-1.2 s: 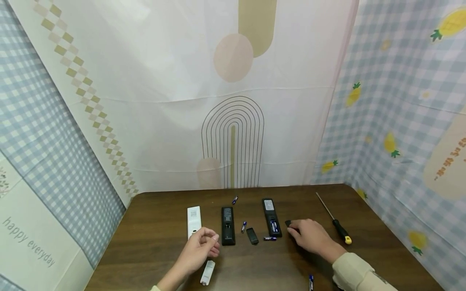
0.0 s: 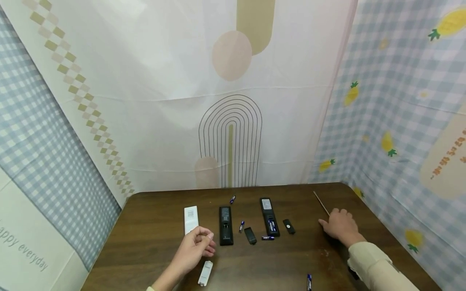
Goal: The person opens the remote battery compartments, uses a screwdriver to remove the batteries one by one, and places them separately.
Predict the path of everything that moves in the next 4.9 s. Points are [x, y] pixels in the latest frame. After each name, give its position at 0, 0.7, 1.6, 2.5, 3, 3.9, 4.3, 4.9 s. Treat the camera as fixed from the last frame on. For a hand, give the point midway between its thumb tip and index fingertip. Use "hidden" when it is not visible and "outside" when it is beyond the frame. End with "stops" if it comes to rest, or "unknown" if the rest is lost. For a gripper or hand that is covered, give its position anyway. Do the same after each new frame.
screwdriver with black and yellow handle: [330, 217] [331, 218] [323, 216] [299, 226] [303, 225] [301, 222] stops
left hand: [214, 234] [218, 232] [216, 230] [241, 233] [269, 215] [274, 217] [273, 217] [264, 210]
right hand: [329, 216] [331, 219] [320, 217] [300, 233] [303, 231] [300, 227] stops

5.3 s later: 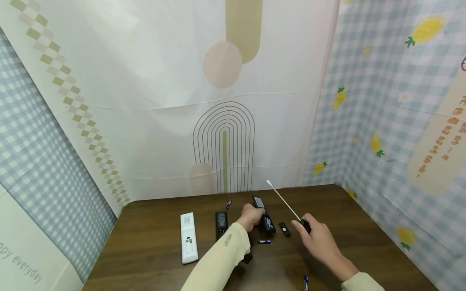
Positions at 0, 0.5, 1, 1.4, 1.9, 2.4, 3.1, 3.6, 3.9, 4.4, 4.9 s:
screwdriver with black and yellow handle: [299, 219] [298, 223] [291, 232] [289, 236] [288, 235] [287, 236] [284, 238] [283, 241] stops
black remote with white label: [264, 215] [254, 194] [240, 191] [241, 191] [248, 192] [246, 193] [242, 194] [239, 196] [238, 197] stops
blue and silver battery: [269, 224] [262, 203] [249, 200] [249, 204] [253, 205] [252, 206] stops
blue and silver battery: [267, 226] [259, 204] [246, 202] [247, 205] [251, 207] [250, 208] [247, 209] stops
left hand: [264, 212] [255, 191] [241, 190] [242, 191] [249, 192] [248, 193] [244, 194] [241, 195] [240, 197] stops
right hand: [298, 225] [297, 228] [293, 238] [291, 241] [289, 242] [285, 241] [284, 241] [284, 245] stops

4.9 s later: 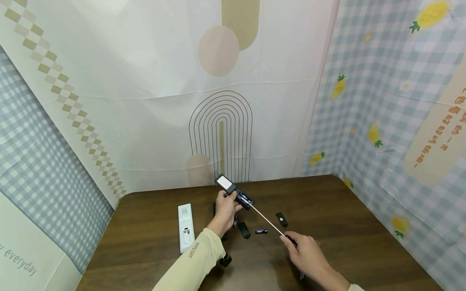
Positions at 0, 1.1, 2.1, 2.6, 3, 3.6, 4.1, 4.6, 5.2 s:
blue and silver battery: [247, 200] [252, 201] [264, 230] stops
left hand: [236, 191] [239, 194] [245, 192] [243, 192] [241, 192] [240, 190] [241, 189] [244, 190] [246, 192]

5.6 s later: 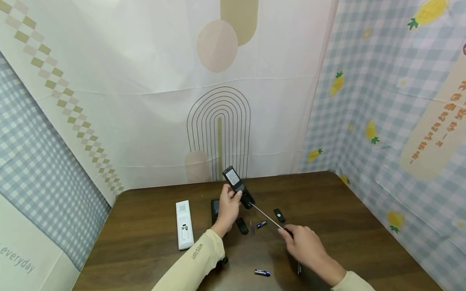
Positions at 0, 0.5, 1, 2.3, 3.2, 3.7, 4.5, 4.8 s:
screwdriver with black and yellow handle: [281, 228] [281, 228] [280, 228] [289, 223] [292, 222] [293, 221] [303, 226] [313, 221]
black remote with white label: [239, 187] [238, 188] [234, 187] [250, 197] [259, 211] stops
left hand: [242, 188] [240, 189] [236, 188] [251, 198] [256, 204] [251, 199] [192, 221] [189, 224]
right hand: [281, 229] [282, 229] [281, 229] [289, 225] [292, 225] [293, 224] [304, 228] [315, 224]

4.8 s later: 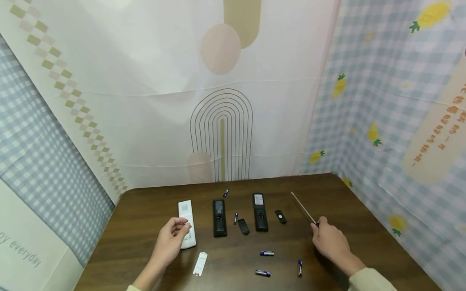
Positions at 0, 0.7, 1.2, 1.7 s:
screwdriver with black and yellow handle: [315, 222] [321, 213] [321, 206] [323, 207]
left hand: [191, 223] [195, 227] [196, 227] [202, 228]
right hand: [317, 225] [325, 216] [324, 206] [323, 204]

